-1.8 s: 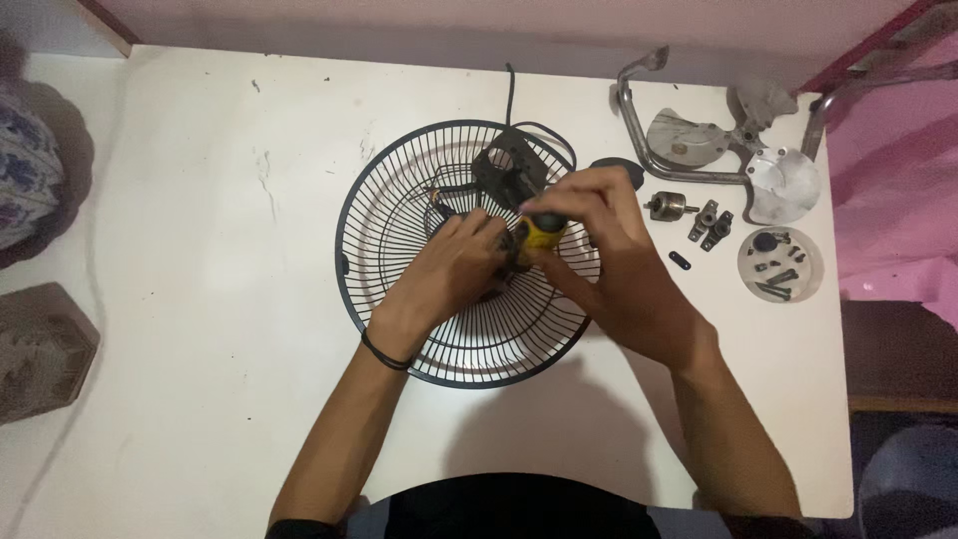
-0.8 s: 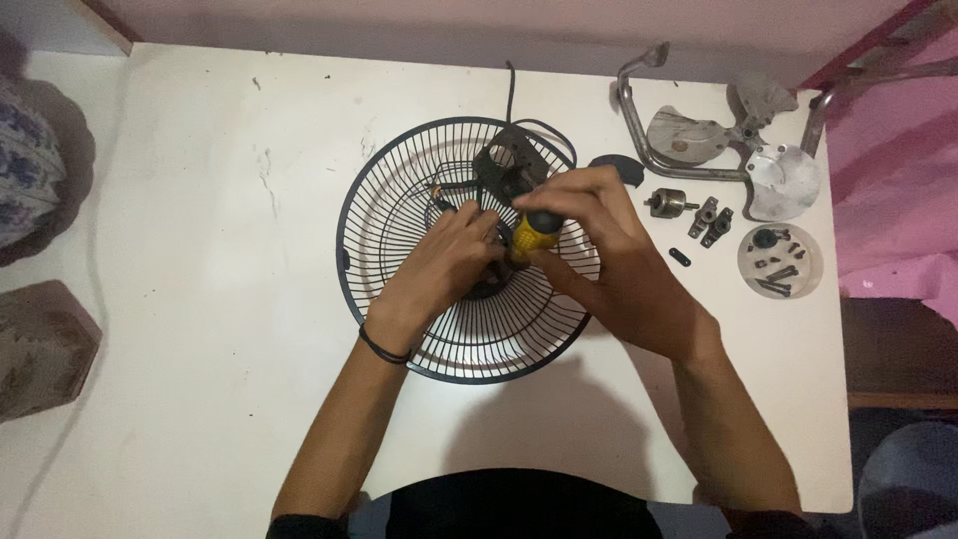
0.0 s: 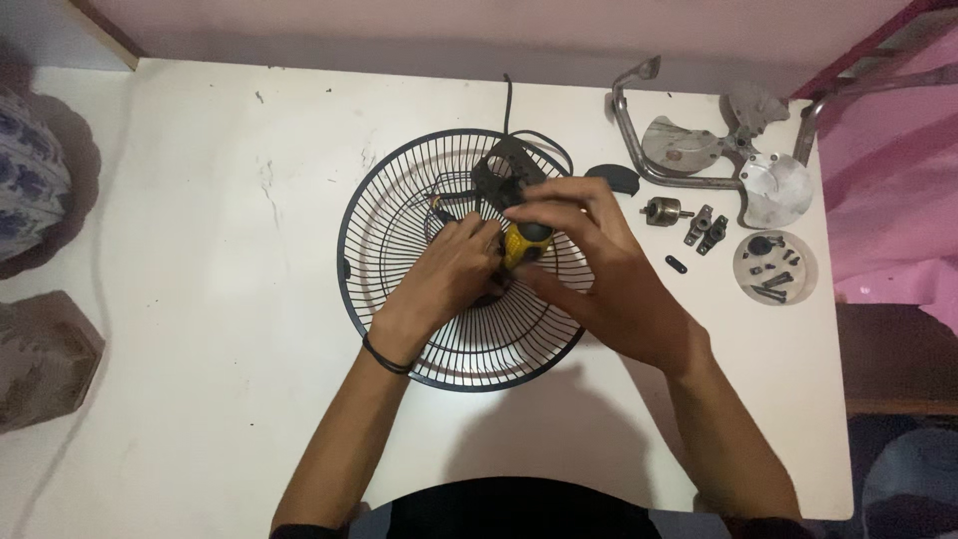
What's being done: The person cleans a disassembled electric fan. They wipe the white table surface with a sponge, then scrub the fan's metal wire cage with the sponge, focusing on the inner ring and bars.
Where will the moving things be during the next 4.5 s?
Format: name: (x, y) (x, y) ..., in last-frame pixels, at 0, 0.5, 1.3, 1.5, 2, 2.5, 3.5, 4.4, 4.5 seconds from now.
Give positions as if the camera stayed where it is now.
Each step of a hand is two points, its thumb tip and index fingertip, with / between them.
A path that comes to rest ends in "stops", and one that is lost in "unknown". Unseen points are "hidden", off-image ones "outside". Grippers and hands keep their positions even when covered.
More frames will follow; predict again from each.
yellow-handled screwdriver: (524, 241) (521, 240) (568, 206) (618, 184) (719, 177) (811, 211) (921, 278) stops
left hand: (494, 297)/(501, 248) (500, 282)/(492, 259) (506, 263)/(515, 250) (522, 259)/(517, 252) (560, 263)/(583, 261) (673, 297)/(670, 284) (750, 269)/(757, 265) (741, 268)/(745, 262) (755, 270)/(760, 265)
right hand: (520, 279)/(514, 218) (530, 274)/(520, 214) (563, 232)/(587, 169) (638, 182)/(684, 119) (804, 139)/(822, 93) (907, 188)/(925, 144) outside (955, 271)/outside (954, 271)/outside

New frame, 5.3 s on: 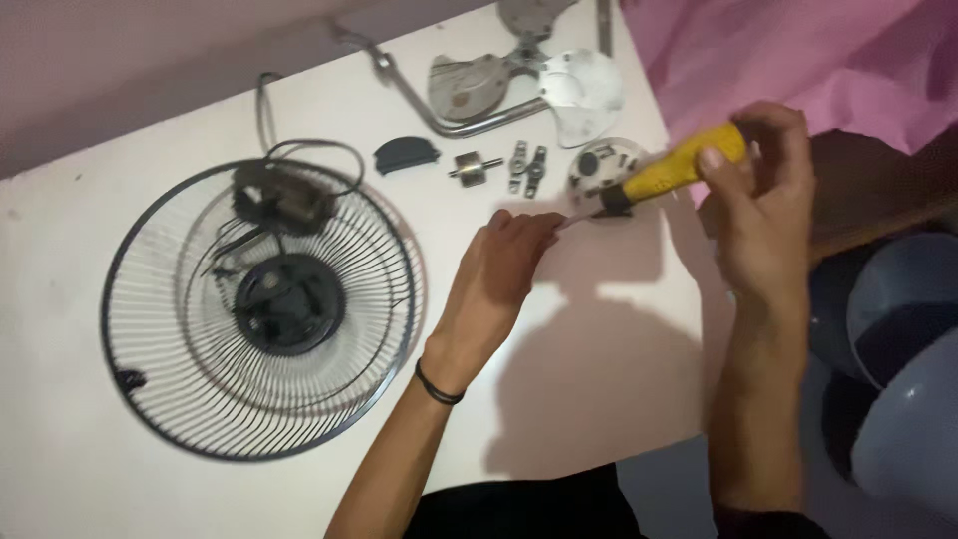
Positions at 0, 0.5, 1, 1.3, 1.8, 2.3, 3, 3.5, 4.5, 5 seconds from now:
yellow-handled screwdriver: (653, 181) (588, 272) (525, 275) (509, 289) (423, 353) stops
black wire fan cage: (266, 307) (266, 307) (266, 307) (266, 307) (307, 298) (297, 296) (304, 282) (308, 277) (331, 268) (338, 257)
round black motor cover: (289, 304) (289, 304) (289, 304) (289, 304) (307, 307) (288, 312) (285, 309) (263, 322) (201, 386) (110, 440)
motor stator with cord: (283, 199) (283, 199) (283, 199) (283, 199) (283, 199) (296, 202) (309, 192) (311, 189) (328, 181) (331, 175)
left hand: (544, 249)/(557, 225) (515, 267)/(521, 233) (264, 319)/(267, 300) (195, 357)/(150, 330) (230, 361)/(216, 323) (207, 362)/(202, 321) (285, 341)/(267, 315) (291, 337)/(301, 344) (264, 370)/(273, 361) (216, 394)/(227, 370)
right hand: (700, 162)/(731, 129) (637, 275)/(629, 242) (590, 268)/(596, 239) (587, 272)/(596, 239) (425, 254)/(431, 225) (429, 241)/(426, 218) (434, 229)/(427, 206) (434, 223)/(429, 203) (448, 218)/(440, 200) (455, 208)/(450, 190)

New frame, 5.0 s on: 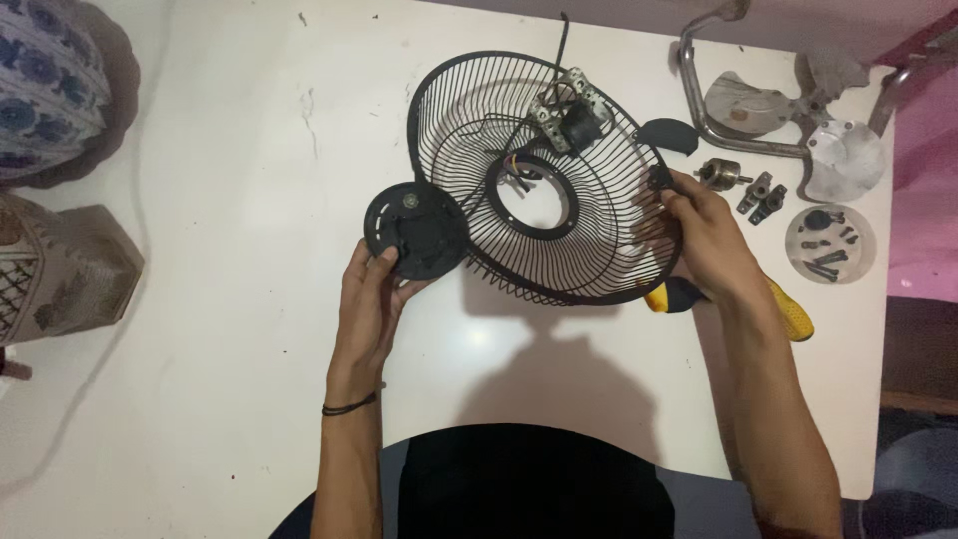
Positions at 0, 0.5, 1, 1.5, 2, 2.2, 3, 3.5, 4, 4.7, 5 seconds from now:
black wire fan cage: (539, 186) (538, 187) (530, 197) (528, 204) (531, 205) (532, 198) (522, 154) (515, 141) (563, 141) (565, 152) (566, 152)
round black motor cover: (416, 231) (418, 228) (453, 206) stops
motor stator with cord: (570, 114) (568, 114) (563, 115) (562, 121) (567, 131) (578, 135) (594, 135) (591, 130) (556, 151) (558, 160) (553, 166)
left hand: (393, 247)/(404, 232) (387, 237)/(395, 240) (380, 218)/(352, 196) (447, 261)/(406, 207) (460, 275)/(407, 208) (467, 276)/(404, 205) (498, 280)/(399, 203) (505, 294)/(389, 219) (536, 292)/(420, 212) (520, 275)/(425, 217) (551, 292)/(452, 226)
right hand: (671, 194)/(659, 178) (666, 192)/(651, 179) (658, 201)/(656, 181) (620, 144)/(639, 101) (571, 121)/(594, 97) (590, 132)/(610, 107) (611, 142)/(638, 112) (615, 138)/(646, 104) (578, 155)/(599, 134) (582, 165)/(606, 149) (568, 174)/(589, 163)

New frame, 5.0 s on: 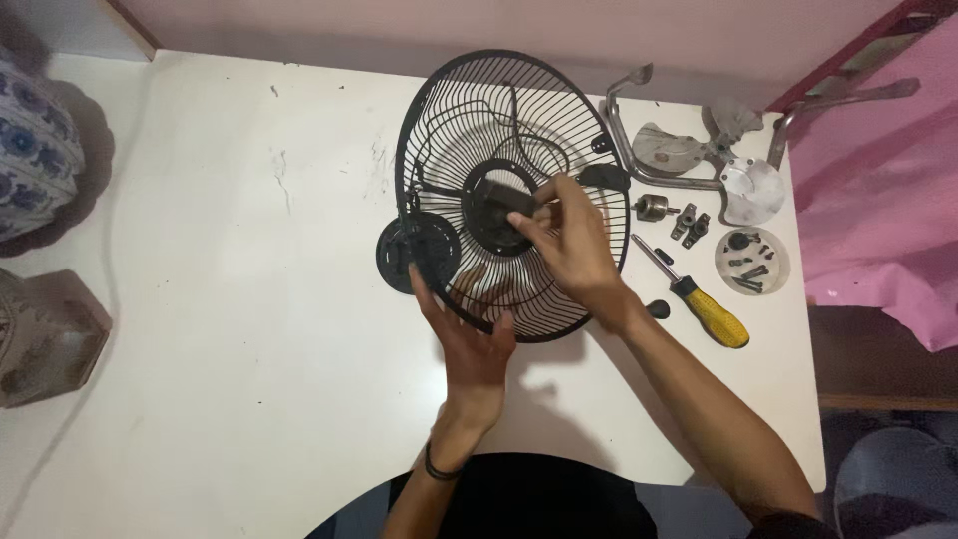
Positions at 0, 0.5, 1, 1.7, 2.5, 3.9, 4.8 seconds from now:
black wire fan cage: (510, 198) (536, 190) (528, 190) (407, 169) (242, 191) (252, 196) (252, 196)
round black motor cover: (418, 253) (418, 253) (418, 253) (418, 253) (418, 253) (414, 257) (442, 250)
motor stator with cord: (504, 211) (507, 219) (511, 215) (497, 218) (497, 218) (497, 223) (529, 220)
left hand: (508, 323)/(415, 267) (524, 318)/(440, 263) (505, 304)/(425, 243) (370, 303)/(298, 265) (221, 294)/(177, 281) (439, 288)/(406, 242) (482, 278)/(375, 215)
right hand: (515, 217)/(533, 207) (509, 221)/(529, 199) (509, 223)/(530, 195) (579, 184)/(593, 143) (346, 200)/(373, 175) (502, 243)/(514, 203) (540, 233)/(542, 215)

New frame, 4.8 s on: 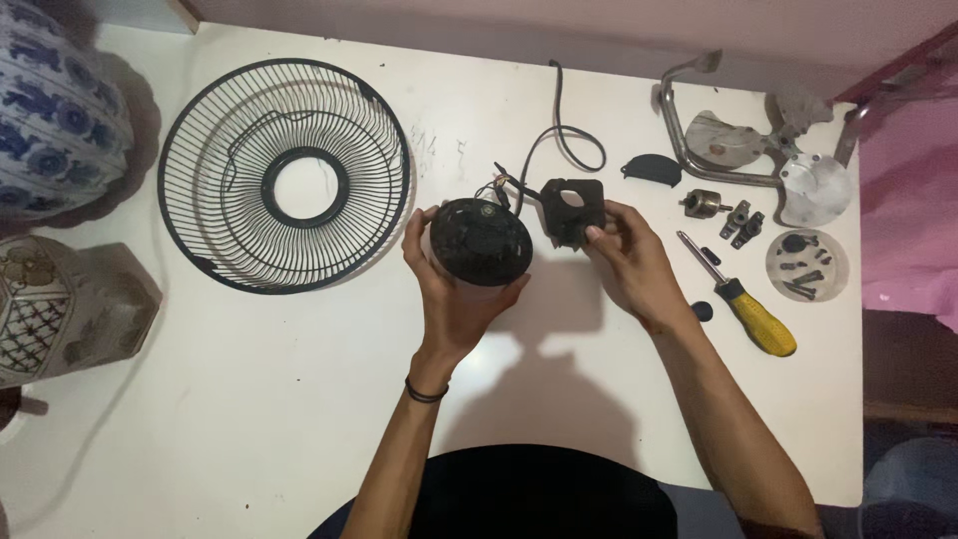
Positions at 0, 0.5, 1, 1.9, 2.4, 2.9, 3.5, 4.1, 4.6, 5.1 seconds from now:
round black motor cover: (481, 241) (522, 199) (557, 193) (521, 179) (470, 154) (452, 93) (455, 94) (447, 108) stops
motor stator with cord: (573, 211) (603, 210) (620, 218) (614, 204) (604, 150) (549, 99) (526, 86) (527, 95) (534, 101) (534, 101)
left hand: (526, 278)/(416, 210) (568, 257)/(482, 169) (587, 250)/(546, 140) (569, 236)/(468, 115) (489, 210)/(448, 80) (471, 144)/(429, 53) (466, 143)/(424, 42) (511, 107)/(506, 73) (576, 187)/(591, 184) (644, 283)/(654, 269)
right hand: (588, 229)/(589, 208) (625, 231)/(609, 219) (633, 231)/(611, 232) (634, 224)/(612, 219) (623, 173)/(627, 162) (557, 116)/(571, 97) (524, 98)/(549, 88) (550, 96)/(563, 80) (655, 201)/(626, 188) (717, 281)/(705, 272)

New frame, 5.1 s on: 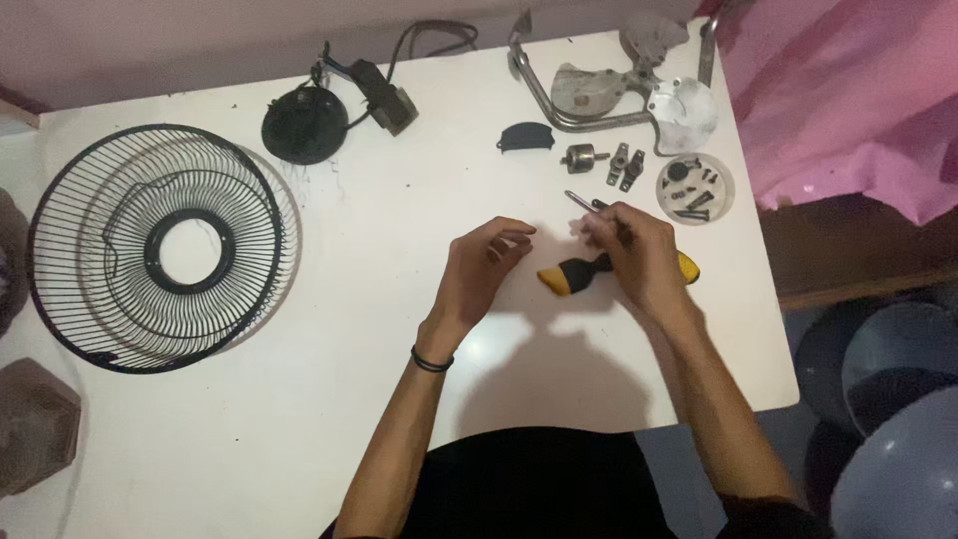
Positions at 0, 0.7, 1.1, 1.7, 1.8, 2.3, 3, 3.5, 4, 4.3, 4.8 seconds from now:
black brush with yellow bristles: (575, 274) (571, 265) (532, 255) (506, 259) (524, 238) (544, 255) (559, 192) (566, 209) (538, 281) (616, 291) (609, 326)
left hand: (524, 250)/(531, 234) (524, 268)/(533, 259) (493, 270)/(496, 256) (380, 270)/(382, 252) (379, 274)/(381, 257) (402, 285)/(406, 273) (409, 292)/(418, 280) (413, 290)/(421, 280) (424, 298)/(431, 284) (430, 305)/(437, 293) (449, 312)/(455, 303)
right hand: (590, 231)/(579, 225) (588, 275)/(587, 256) (545, 268)/(540, 252) (498, 275)/(493, 253) (521, 248)/(514, 228) (521, 269)/(524, 250) (536, 201)/(546, 191) (540, 223)/(549, 206) (515, 301)/(519, 277) (589, 307)/(607, 285) (588, 345)/(603, 325)

